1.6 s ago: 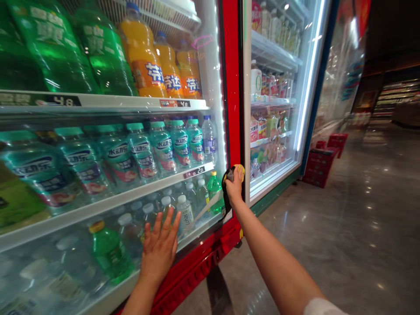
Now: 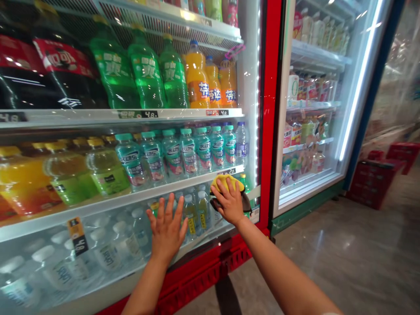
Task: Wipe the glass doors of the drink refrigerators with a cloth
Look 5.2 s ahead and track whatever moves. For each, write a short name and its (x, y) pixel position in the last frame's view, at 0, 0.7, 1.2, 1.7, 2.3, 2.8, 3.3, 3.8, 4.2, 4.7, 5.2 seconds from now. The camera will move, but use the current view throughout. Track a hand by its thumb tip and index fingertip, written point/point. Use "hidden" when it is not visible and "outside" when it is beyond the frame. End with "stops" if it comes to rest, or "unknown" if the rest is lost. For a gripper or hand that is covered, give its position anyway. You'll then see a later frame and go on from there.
yellow and gray cleaning cloth: (229, 191) (218, 177) (204, 189) (169, 203) (101, 232) (100, 233) (66, 241) (16, 264) outside outside outside
left hand: (188, 218)/(183, 199) (170, 223)/(164, 201) (130, 242)/(122, 219) (95, 260)/(55, 245) (69, 266)/(12, 257) (47, 276)/outside (25, 283)/outside outside outside outside outside
right hand: (215, 200)/(211, 186) (203, 184)/(206, 169) (186, 194)/(193, 176) (153, 209)/(151, 191) (94, 246)/(63, 233) (86, 255)/(54, 244) (60, 260)/(14, 253) (9, 287)/outside outside outside outside

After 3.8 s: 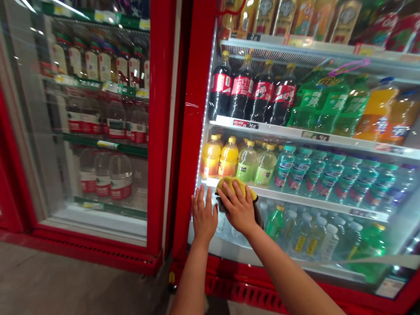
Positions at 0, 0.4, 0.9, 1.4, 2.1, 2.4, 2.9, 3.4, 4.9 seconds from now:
yellow and gray cleaning cloth: (237, 194) (228, 186) (212, 183) (205, 193) (195, 188) (204, 177) (202, 174) (211, 183) (273, 179)
left hand: (214, 204)/(209, 188) (203, 205)/(195, 190) (184, 206)/(175, 190) (172, 207)/(165, 190) (171, 205)/(165, 191) (182, 203)/(174, 187) (191, 202)/(184, 186) (191, 202)/(184, 185) (234, 195)/(236, 178)
right hand: (229, 203)/(219, 190) (221, 194)/(212, 179) (202, 193)/(190, 184) (197, 207)/(185, 201) (188, 199)/(179, 195) (194, 186)/(183, 178) (192, 183)/(181, 176) (206, 194)/(191, 187) (266, 190)/(256, 174)

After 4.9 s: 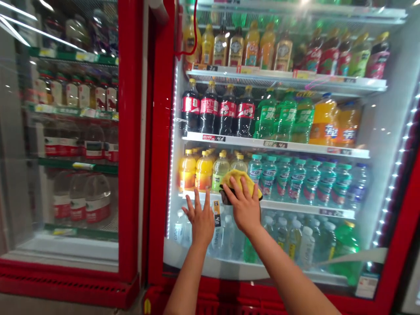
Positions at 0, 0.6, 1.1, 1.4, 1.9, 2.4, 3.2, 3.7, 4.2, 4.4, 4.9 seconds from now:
yellow and gray cleaning cloth: (240, 188) (282, 190) (295, 190) (288, 197) (304, 194) (326, 196) (367, 202) (385, 204) (399, 205) (398, 220) (405, 204)
left hand: (207, 208)/(208, 190) (240, 212)/(245, 195) unknown
right hand: (236, 200)/(223, 185) (278, 206)/(272, 188) (289, 206)/(285, 187) (287, 212)/(275, 196) (302, 210)/(290, 192) (321, 214)/(314, 192) (355, 215)/(363, 191) (368, 219)/(378, 194) (381, 217)/(394, 197) (382, 223)/(404, 208) (385, 211)/(408, 192)

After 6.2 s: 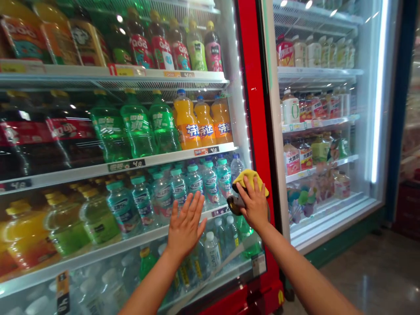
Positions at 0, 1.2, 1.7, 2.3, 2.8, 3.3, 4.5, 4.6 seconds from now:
yellow and gray cleaning cloth: (248, 189) (199, 203) (178, 209) (156, 229) (132, 238) (101, 248) (50, 281) (55, 259)
left hand: (207, 217)/(204, 198) (160, 237)/(147, 218) (143, 246)/(128, 227) (102, 265)/(80, 245) (86, 266)/(65, 247) (53, 279)/(17, 261) outside outside
right hand: (241, 204)/(234, 185) (186, 218)/(175, 204) (166, 227)/(149, 213) (145, 246)/(124, 238) (122, 256)/(100, 243) (90, 268)/(66, 258) (37, 305)/(2, 298) (47, 278)/(15, 263)

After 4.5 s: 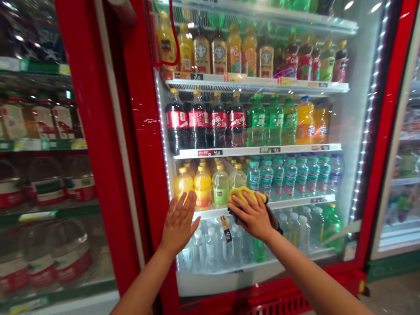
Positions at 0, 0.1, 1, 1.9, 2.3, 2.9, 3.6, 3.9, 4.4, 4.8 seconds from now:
yellow and gray cleaning cloth: (248, 202) (255, 189) (202, 210) (175, 192) (173, 222) (173, 221) (193, 203) (195, 169) (209, 183) (258, 160)
left hand: (201, 216)/(197, 197) (196, 217)/(192, 198) (174, 229)/(169, 209) (160, 239)/(148, 219) (150, 246)/(136, 225) (148, 242)/(133, 221) (163, 220)/(154, 199) (168, 214)/(160, 194) (180, 211)/(173, 193) (197, 197)/(189, 179)
right hand: (238, 214)/(227, 204) (242, 201)/(235, 186) (194, 224)/(178, 216) (165, 206)/(149, 200) (165, 243)/(150, 241) (167, 240)/(150, 236) (184, 218)/(167, 211) (183, 184)/(169, 172) (198, 197)/(187, 185) (245, 169)/(244, 150)

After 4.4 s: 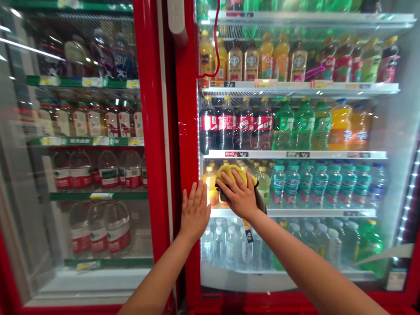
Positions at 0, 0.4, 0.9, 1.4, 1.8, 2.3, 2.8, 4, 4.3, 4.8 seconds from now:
yellow and gray cleaning cloth: (236, 180) (286, 161) (266, 168) (286, 192) (313, 161) (322, 169) (364, 184) (396, 151) (410, 178) outside
left hand: (208, 203)/(206, 185) (224, 192)/(219, 175) (234, 191)/(229, 175) (254, 193)/(256, 175) (273, 187)/(279, 165) (285, 198)/(290, 169) (310, 194)/(317, 166) (345, 189)/(352, 161) (357, 187)/(370, 163) (377, 186)/(395, 165)
right hand: (225, 192)/(217, 180) (271, 169)/(273, 151) (252, 180)/(246, 167) (275, 201)/(267, 190) (299, 173)/(296, 159) (309, 181)/(305, 166) (345, 196)/(352, 175) (380, 164)/(378, 146) (391, 186)/(406, 166) (405, 168)/(404, 150)

